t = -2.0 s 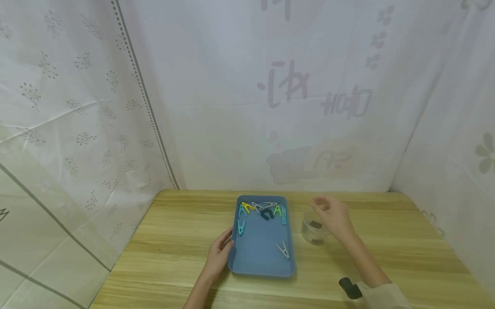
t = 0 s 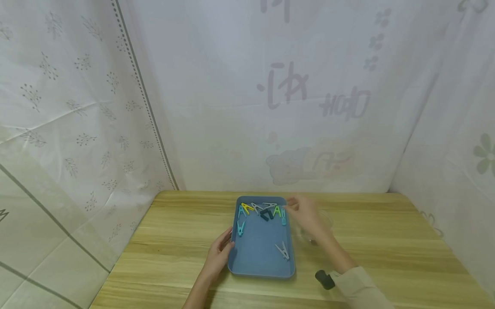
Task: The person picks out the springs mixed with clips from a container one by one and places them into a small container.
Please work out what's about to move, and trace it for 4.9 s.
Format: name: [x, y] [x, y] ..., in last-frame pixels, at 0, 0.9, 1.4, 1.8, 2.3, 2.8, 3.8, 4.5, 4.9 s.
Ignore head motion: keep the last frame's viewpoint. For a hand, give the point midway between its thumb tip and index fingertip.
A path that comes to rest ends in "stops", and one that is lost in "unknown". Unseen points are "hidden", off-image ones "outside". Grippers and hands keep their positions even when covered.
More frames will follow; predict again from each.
right hand: [295, 204] [286, 204] [283, 203] [279, 204] [277, 206] [275, 211] [273, 220] [272, 217] [272, 215]

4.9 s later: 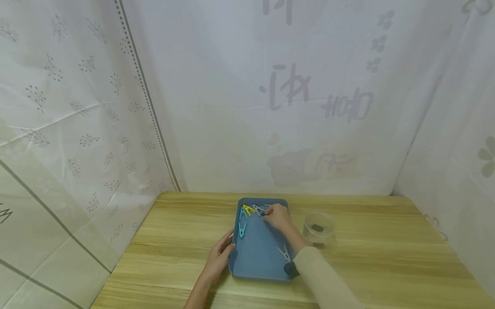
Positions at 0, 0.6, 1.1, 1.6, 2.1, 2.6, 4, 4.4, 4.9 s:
small black spring: [264, 214] [263, 211] [263, 210] [265, 207] [268, 207] [271, 207] [284, 208] [290, 209] [298, 208]
right hand: [274, 217] [272, 214] [272, 213] [274, 210] [277, 209] [280, 210] [294, 210] [299, 210] [308, 212]

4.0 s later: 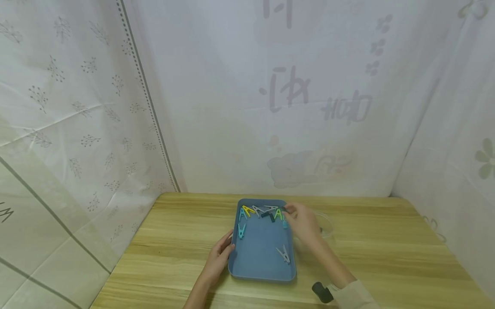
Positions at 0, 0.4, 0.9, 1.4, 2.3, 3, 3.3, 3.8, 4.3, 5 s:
small black spring: [284, 209] [289, 210] [297, 209] [304, 211] [314, 215] [319, 219] [320, 220] [318, 223] stops
right hand: [294, 211] [299, 212] [307, 213] [315, 214] [324, 218] [330, 223] [330, 224] [328, 227] [328, 222] [327, 216]

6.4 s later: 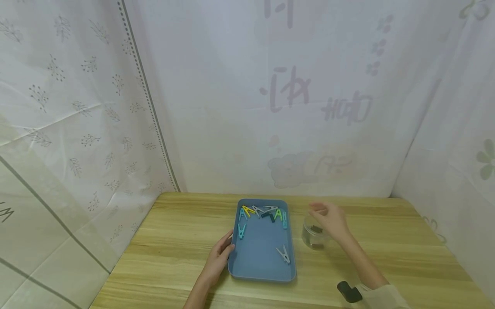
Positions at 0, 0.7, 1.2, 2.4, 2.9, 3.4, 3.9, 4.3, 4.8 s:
right hand: [319, 209] [310, 207] [301, 206] [286, 211] [283, 214] [282, 215] [282, 216] [283, 217] [283, 223]

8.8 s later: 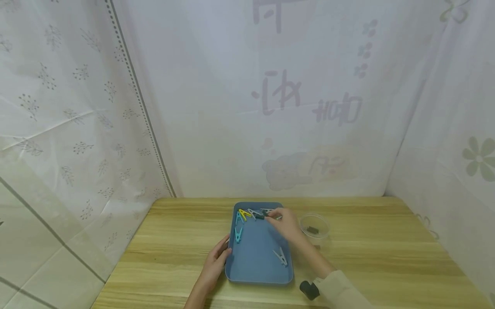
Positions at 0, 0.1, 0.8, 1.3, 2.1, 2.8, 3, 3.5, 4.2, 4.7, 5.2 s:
small black spring: [263, 215] [264, 215] [269, 214] [276, 213] [289, 212] [297, 213] [299, 214] [305, 214] [313, 217] [315, 220] [313, 223]
right hand: [276, 219] [276, 219] [280, 219] [287, 219] [300, 218] [308, 218] [310, 219] [316, 219] [324, 224] [326, 228] [326, 230]

